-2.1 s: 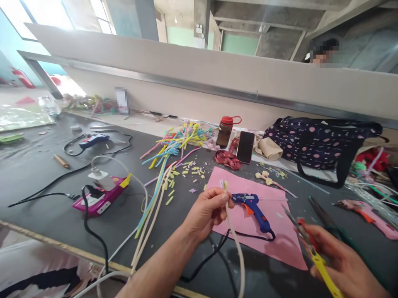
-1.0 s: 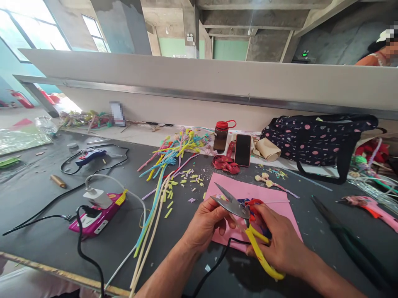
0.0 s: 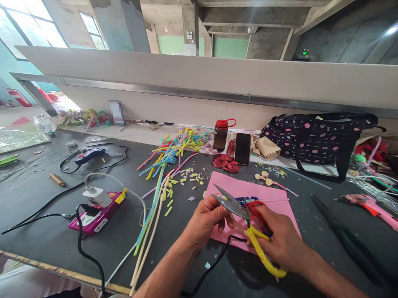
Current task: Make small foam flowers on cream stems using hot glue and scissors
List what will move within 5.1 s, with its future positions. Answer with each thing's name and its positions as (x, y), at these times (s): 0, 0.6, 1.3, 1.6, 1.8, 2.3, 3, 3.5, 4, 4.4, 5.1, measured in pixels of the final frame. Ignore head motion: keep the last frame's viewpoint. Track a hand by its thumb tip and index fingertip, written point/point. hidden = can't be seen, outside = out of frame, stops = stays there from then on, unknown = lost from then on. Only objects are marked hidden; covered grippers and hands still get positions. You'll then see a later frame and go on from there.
scissors with yellow and red handles: (248, 219) (248, 220) (249, 218) (253, 217) (256, 214) (249, 218) (315, 233) (303, 234) (304, 256) stops
cream stem with small flower: (237, 223) (236, 223) (237, 224) (239, 230) (236, 233) (237, 238) (218, 239) (216, 248) (214, 251) (210, 252) (211, 252)
left hand: (230, 205)/(231, 213) (230, 207)/(229, 210) (229, 205)/(228, 210) (228, 204)/(230, 208) (226, 203)/(228, 207) (228, 204)/(228, 212) (227, 204)/(232, 212) (242, 217)/(245, 229) (243, 222)/(244, 238) (242, 223)/(242, 240) (244, 227)/(245, 244)
right hand: (249, 236)/(249, 217) (250, 234)/(248, 215) (253, 230)/(250, 216) (254, 228)/(251, 216) (254, 226)/(250, 211) (252, 235)/(253, 214) (322, 249)/(320, 231) (315, 251)/(312, 235) (264, 235)/(253, 209) (256, 219)/(248, 215) (250, 222)/(247, 224)

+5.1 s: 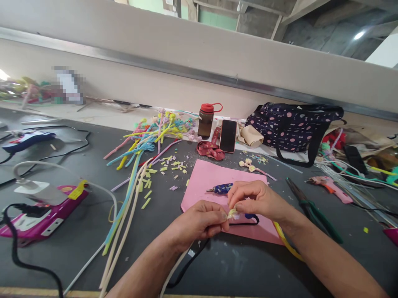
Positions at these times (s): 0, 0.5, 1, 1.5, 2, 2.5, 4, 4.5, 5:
cream stem with small flower: (192, 244) (191, 246) (190, 247) (193, 241) (199, 234) (210, 239) (203, 232) (209, 231) (208, 232)
left hand: (228, 214)/(228, 231) (229, 216)/(229, 232) (229, 215)/(230, 231) (224, 205)/(225, 219) (216, 197)/(221, 209) (217, 207)/(227, 214) (200, 181)/(207, 185) (207, 183)/(208, 192) (210, 186)/(209, 197)
right hand: (234, 209)/(231, 211) (233, 209)/(231, 215) (232, 209)/(232, 217) (242, 184)/(229, 193) (230, 205)/(224, 204) (218, 195)/(215, 196) (209, 172)/(208, 171) (208, 185)/(207, 185) (213, 186)/(212, 189)

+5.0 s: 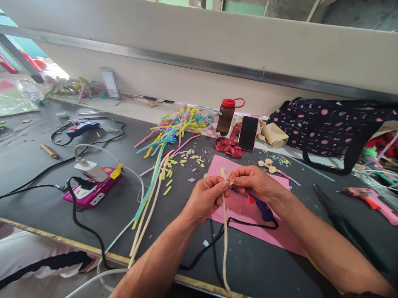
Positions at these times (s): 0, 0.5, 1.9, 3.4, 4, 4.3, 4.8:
cream stem with small flower: (225, 225) (224, 226) (223, 227) (216, 226) (212, 227) (216, 226) (219, 226)
blue hot glue gun: (259, 204) (259, 204) (259, 204) (253, 192) (287, 171) (295, 178) (280, 192)
left hand: (229, 180)/(227, 192) (231, 183)/(228, 192) (231, 182)/(226, 193) (227, 180)/(224, 191) (222, 177)/(221, 187) (224, 177)/(224, 187) (229, 180)/(228, 192)
right hand: (232, 181)/(231, 184) (234, 184)/(233, 185) (233, 184)/(233, 188) (260, 200)/(266, 205) (283, 188)/(278, 177) (286, 201)/(280, 185) (273, 212)/(264, 205)

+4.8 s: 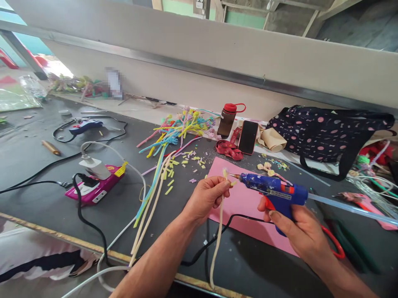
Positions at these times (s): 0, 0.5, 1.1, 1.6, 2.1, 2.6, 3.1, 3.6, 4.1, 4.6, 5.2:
cream stem with small flower: (220, 225) (220, 225) (220, 225) (220, 225) (220, 225) (220, 225) (217, 220) (217, 220) (216, 229) (219, 230) (208, 231)
blue hot glue gun: (279, 193) (277, 193) (274, 193) (277, 193) (275, 194) (275, 194) (267, 182) (253, 190) (248, 190) stops
left hand: (230, 181)/(229, 193) (232, 182)/(229, 193) (232, 182)/(230, 193) (232, 182)/(230, 193) (233, 183)/(230, 193) (232, 182)/(230, 193) (224, 177)/(222, 186) (226, 180)/(223, 189) (236, 188)/(231, 200) (241, 194)/(235, 205) (243, 202)/(247, 213)
right hand: (272, 212)/(263, 206) (270, 212)/(263, 207) (268, 212)/(264, 207) (270, 212)/(264, 206) (269, 213)/(264, 208) (270, 212)/(265, 210) (265, 193)/(265, 196) (255, 193)/(253, 198) (260, 199)/(254, 196) (248, 201)/(245, 201) (258, 193)/(257, 198)

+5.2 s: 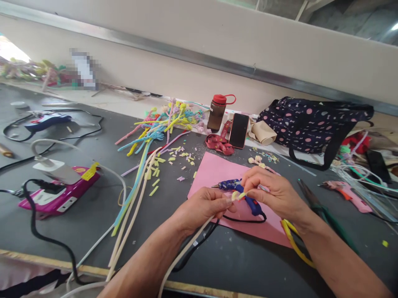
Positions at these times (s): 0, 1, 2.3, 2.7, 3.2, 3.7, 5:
scissors with yellow and red handles: (289, 229) (289, 229) (289, 229) (289, 229) (289, 229) (289, 229) (286, 219)
cream stem with small flower: (195, 236) (193, 238) (193, 237) (198, 233) (206, 231) (205, 231) (218, 236)
left hand: (233, 201)/(237, 212) (232, 205)/(235, 218) (234, 205)/(235, 218) (235, 199)/(235, 211) (234, 199)/(229, 205) (233, 197)/(228, 204) (222, 190)/(224, 192)
right hand: (249, 191)/(248, 196) (242, 197)/(241, 201) (242, 197)/(241, 202) (255, 183)/(248, 185) (247, 190)/(244, 192) (245, 190)/(242, 193) (303, 236)/(297, 211)

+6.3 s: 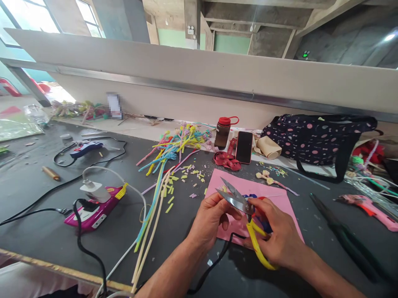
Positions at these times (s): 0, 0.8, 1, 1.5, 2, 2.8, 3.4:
right hand: (250, 234)/(250, 202) (254, 228)/(251, 202) stops

